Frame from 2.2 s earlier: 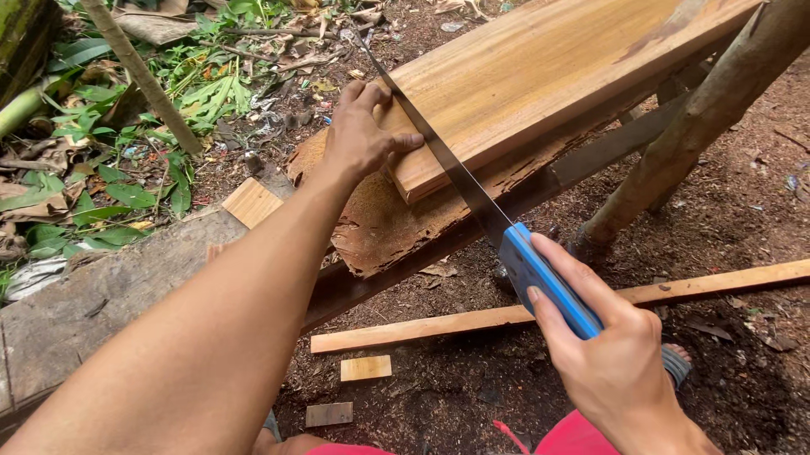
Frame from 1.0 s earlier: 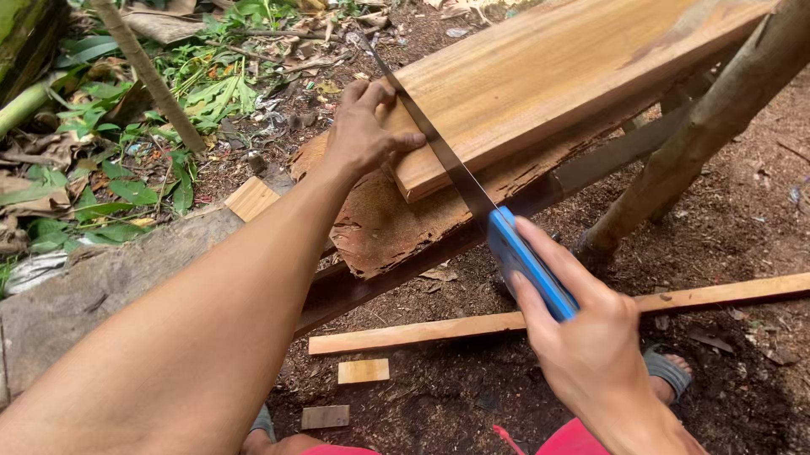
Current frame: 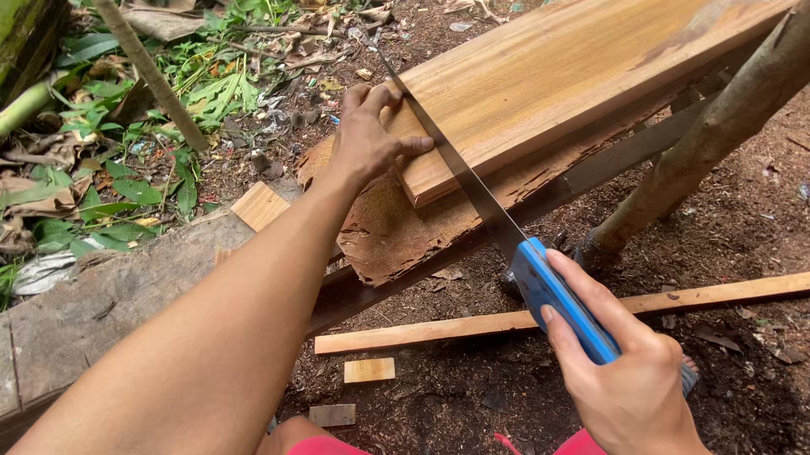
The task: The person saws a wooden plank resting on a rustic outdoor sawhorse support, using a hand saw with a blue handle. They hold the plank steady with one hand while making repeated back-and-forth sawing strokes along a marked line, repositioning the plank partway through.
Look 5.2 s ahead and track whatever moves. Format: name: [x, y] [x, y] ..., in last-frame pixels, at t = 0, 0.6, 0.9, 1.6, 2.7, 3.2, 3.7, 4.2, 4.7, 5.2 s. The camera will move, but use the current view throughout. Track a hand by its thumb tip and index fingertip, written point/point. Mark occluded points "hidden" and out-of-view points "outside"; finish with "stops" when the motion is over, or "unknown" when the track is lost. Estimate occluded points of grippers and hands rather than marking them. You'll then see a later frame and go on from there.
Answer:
hand saw with blue handle: [504, 230] [454, 160] [482, 195] [461, 166] [514, 240] [464, 183] [454, 159] [497, 227] [477, 203] [451, 162]
right hand: [545, 319]/[557, 252] [491, 223]/[499, 165] [533, 284]/[545, 224] [502, 241]/[508, 182] [559, 331]/[572, 261] [505, 261]/[512, 200] [499, 236]/[506, 178] [543, 313]/[555, 246] [522, 286]/[532, 223] [494, 234]/[499, 175]

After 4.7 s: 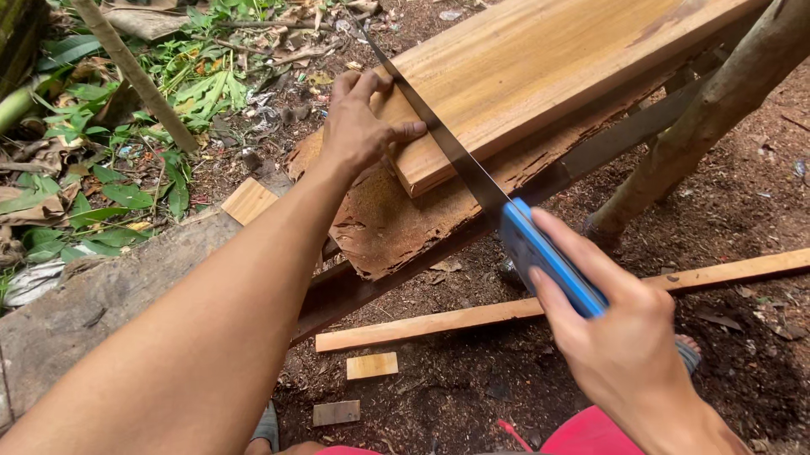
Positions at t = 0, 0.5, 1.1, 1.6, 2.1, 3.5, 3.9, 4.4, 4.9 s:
hand saw with blue handle: [487, 193] [459, 151] [453, 134] [487, 181] [512, 221] [508, 221] [454, 144] [485, 180] [509, 213]
left hand: [428, 129]/[388, 88] [428, 130]/[386, 85] [430, 127]/[388, 84] [431, 129]/[390, 83] [430, 126]/[389, 84] [431, 126]/[391, 84] [429, 125]/[389, 84] [429, 136]/[390, 83] [430, 147]/[389, 83]
right hand: [536, 279]/[545, 213] [505, 225]/[510, 163] [493, 201]/[498, 138] [530, 262]/[539, 198] [560, 306]/[569, 236] [555, 308]/[568, 238] [499, 220]/[503, 157] [527, 261]/[537, 194] [559, 301]/[572, 231]

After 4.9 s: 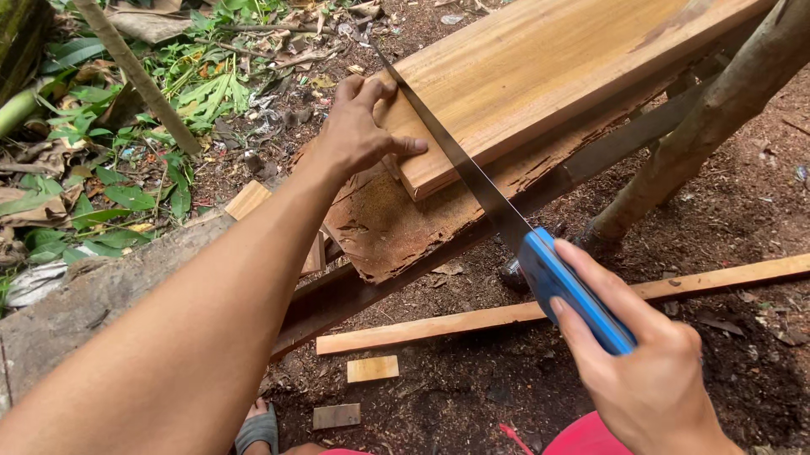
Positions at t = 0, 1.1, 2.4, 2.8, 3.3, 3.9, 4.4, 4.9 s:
hand saw with blue handle: [505, 219] [465, 157] [482, 182] [478, 184] [450, 139] [452, 149] [509, 222] [483, 204]
right hand: [554, 306]/[567, 237] [508, 232]/[515, 174] [524, 252]/[533, 191] [523, 264]/[530, 200] [491, 201]/[496, 142] [493, 213]/[496, 153] [555, 305]/[569, 238] [526, 287]/[537, 223]

